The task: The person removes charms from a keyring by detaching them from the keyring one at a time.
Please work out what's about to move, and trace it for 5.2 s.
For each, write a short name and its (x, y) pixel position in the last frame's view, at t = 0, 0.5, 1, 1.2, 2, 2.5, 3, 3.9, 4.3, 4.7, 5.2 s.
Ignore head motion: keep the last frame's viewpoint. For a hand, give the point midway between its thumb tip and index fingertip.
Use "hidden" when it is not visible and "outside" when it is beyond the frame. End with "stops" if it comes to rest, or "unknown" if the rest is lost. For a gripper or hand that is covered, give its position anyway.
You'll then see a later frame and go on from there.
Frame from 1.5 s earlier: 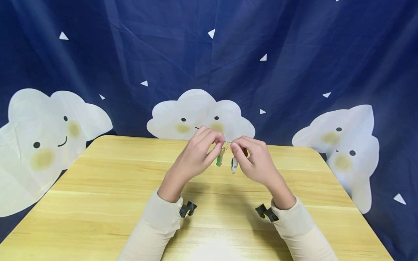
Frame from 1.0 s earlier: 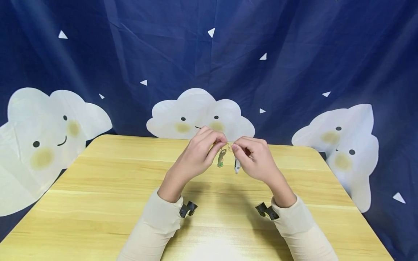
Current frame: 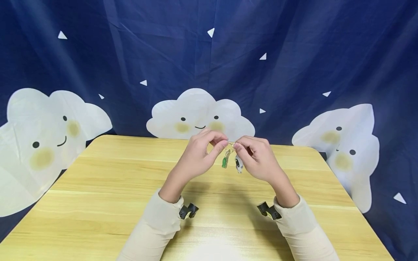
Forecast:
left hand: (226, 142) (226, 147) (225, 144) (225, 145) (224, 147) stops

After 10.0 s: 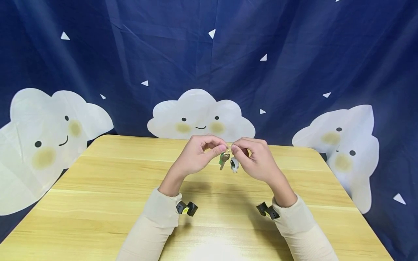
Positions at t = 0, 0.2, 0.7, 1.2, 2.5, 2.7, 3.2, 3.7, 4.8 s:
keyring with key and green charm: (224, 156) (224, 156) (220, 152) (219, 153) (220, 153) (219, 153) (220, 154) (219, 151) (219, 148)
left hand: (225, 149) (225, 149) (221, 145) (220, 145) (220, 147) (219, 147) (220, 147) (218, 145) (218, 142)

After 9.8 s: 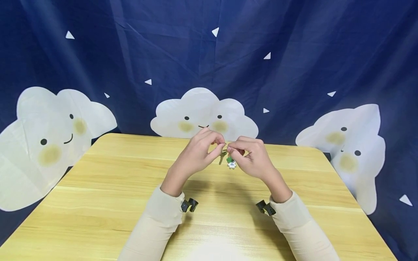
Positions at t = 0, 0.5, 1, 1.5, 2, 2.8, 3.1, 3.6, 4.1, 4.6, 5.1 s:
left hand: (222, 145) (219, 147) (218, 148) (220, 149) (224, 147) (226, 149) (227, 149) (229, 151) (223, 144) (221, 143) (221, 142)

